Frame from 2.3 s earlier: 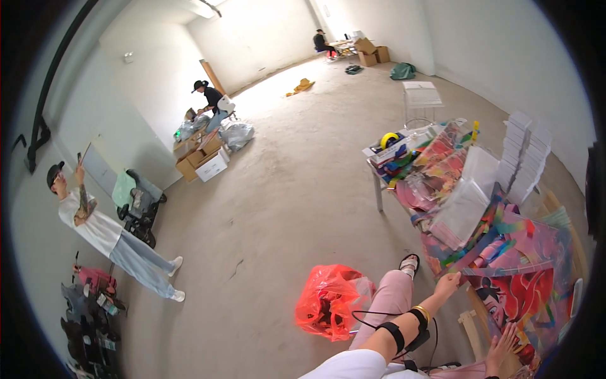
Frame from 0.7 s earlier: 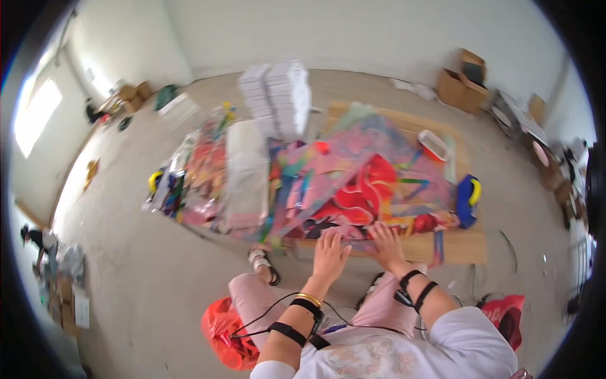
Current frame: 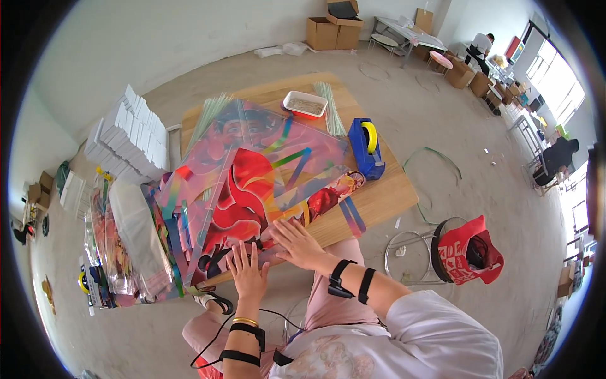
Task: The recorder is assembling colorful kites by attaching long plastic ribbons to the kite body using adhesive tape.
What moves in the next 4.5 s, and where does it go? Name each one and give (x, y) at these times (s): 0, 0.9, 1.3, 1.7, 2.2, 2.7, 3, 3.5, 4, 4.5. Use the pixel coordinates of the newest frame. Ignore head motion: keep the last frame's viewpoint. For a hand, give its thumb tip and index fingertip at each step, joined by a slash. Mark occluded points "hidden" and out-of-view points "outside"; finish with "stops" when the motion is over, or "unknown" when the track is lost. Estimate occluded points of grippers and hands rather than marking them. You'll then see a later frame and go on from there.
right hand: (277, 254)/(273, 228) (349, 214)/(358, 191) (351, 213)/(359, 190) (355, 209)/(360, 189) (335, 181)/(337, 170) (252, 174)/(246, 163) (246, 174)/(239, 163) (245, 175)/(240, 165) (238, 186)/(221, 173) (241, 187)/(224, 175)

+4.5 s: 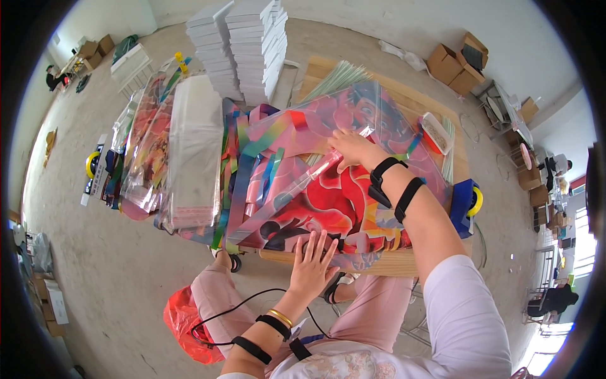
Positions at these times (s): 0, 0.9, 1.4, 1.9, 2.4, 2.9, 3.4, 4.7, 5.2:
red printed kite: (331, 207) (339, 210) (339, 220) (340, 224) (340, 207) (336, 197) hidden (334, 197) (341, 197)
rainbow plastic ribbon: (415, 186) (415, 186) (415, 186) (415, 186) (415, 186) (415, 186) (402, 176) (390, 174) (397, 178)
right hand: (342, 170)/(332, 147) (359, 168)/(355, 161) (362, 224)/(360, 220) (360, 233)/(358, 229) (378, 153)/(379, 140) (402, 181)/(399, 177) (402, 190)/(400, 176) (406, 162)/(407, 160) (396, 168)/(399, 164)

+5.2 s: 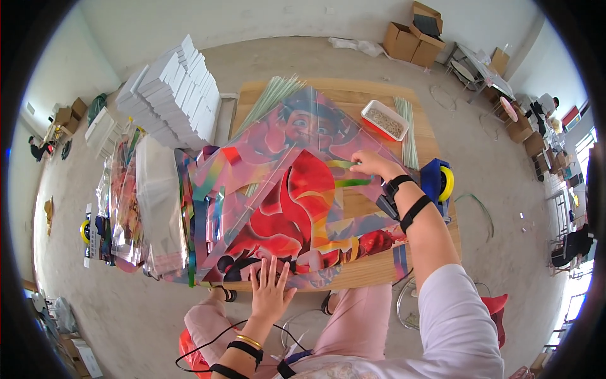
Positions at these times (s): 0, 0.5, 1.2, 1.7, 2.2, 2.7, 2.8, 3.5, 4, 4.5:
rainbow plastic ribbon: (352, 180) (356, 181) (369, 165) (330, 171) (283, 211) (293, 201) stops
left hand: (295, 289)/(286, 264) (295, 288)/(285, 262) (295, 285)/(286, 260) (300, 281)/(291, 257) (298, 282)/(291, 257) (299, 281)/(290, 256) (299, 281)/(290, 257) (296, 284)/(287, 259) (288, 249)/(274, 225) (287, 244)/(272, 220)
right hand: (350, 170)/(353, 164) (364, 187)/(368, 182) (398, 160)/(403, 161) (298, 189)/(299, 186) (211, 308)/(213, 295) (298, 254)/(297, 250) (306, 252)/(305, 245) (295, 255)/(291, 235) (292, 258)/(288, 236) (297, 256)/(293, 234)

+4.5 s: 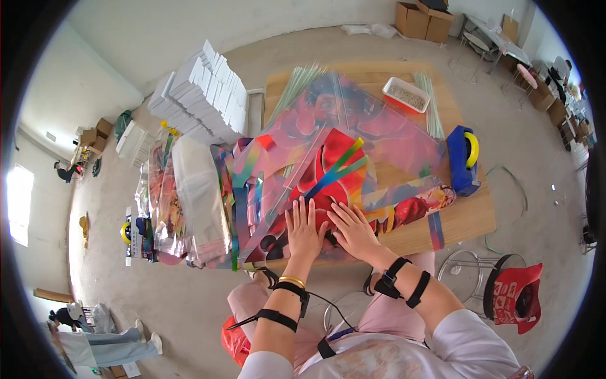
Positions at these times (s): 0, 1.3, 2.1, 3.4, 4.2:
red printed kite: (324, 194) (321, 205) stops
left hand: (327, 221)/(310, 199) (330, 224)/(313, 201) (331, 224)/(313, 200) (331, 222)/(312, 199) (333, 240)/(325, 215)
right hand: (336, 231)/(331, 209) (330, 156)/(311, 143) (325, 164)/(306, 152) (325, 147)/(322, 148) (326, 148)/(321, 149)

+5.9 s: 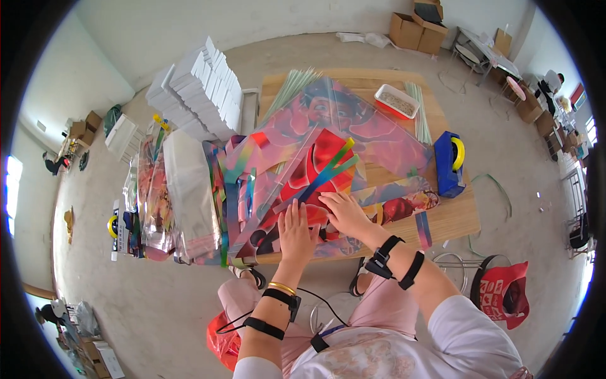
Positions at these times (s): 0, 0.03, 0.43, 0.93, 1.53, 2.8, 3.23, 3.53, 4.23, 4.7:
left hand: (318, 226)/(302, 204) (317, 225)/(301, 203) (306, 224)/(294, 204) (302, 225)/(288, 206) (322, 263)/(313, 237) (320, 255)/(310, 230) (326, 254)/(315, 229) (324, 254)/(310, 230) (245, 253)/(219, 254) (258, 244)/(256, 248)
right hand: (330, 214)/(322, 198) (328, 215)/(321, 199) (340, 221)/(335, 205) (351, 227)/(347, 212) (364, 247)/(363, 227) (424, 217)/(434, 202) (344, 240)/(345, 215) stops

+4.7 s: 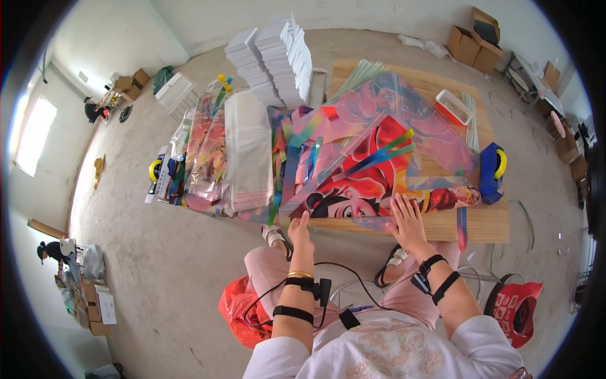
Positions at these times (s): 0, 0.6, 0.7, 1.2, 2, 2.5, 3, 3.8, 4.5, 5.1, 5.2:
red printed kite: (367, 180) (364, 180) (365, 181) (365, 179) (369, 180) (372, 179) (371, 181) (373, 188) (371, 188) (380, 190) (379, 191)
left hand: (307, 211)/(303, 215) (288, 216)/(289, 220) (287, 217)/(288, 222) (281, 218)/(282, 221) (374, 217)/(379, 198) (375, 220)/(375, 199) (383, 222)/(382, 200) (389, 217)/(382, 193) (385, 213)/(378, 187) unknown
right hand: (386, 224)/(393, 200) (386, 227)/(393, 202) (386, 230)/(393, 204) (384, 232)/(392, 207) (379, 233)/(388, 208) (395, 227)/(410, 204) (401, 175)/(406, 154) (378, 151)/(368, 131) (380, 151)/(369, 131) (384, 152)/(374, 141) (384, 153)/(375, 142)

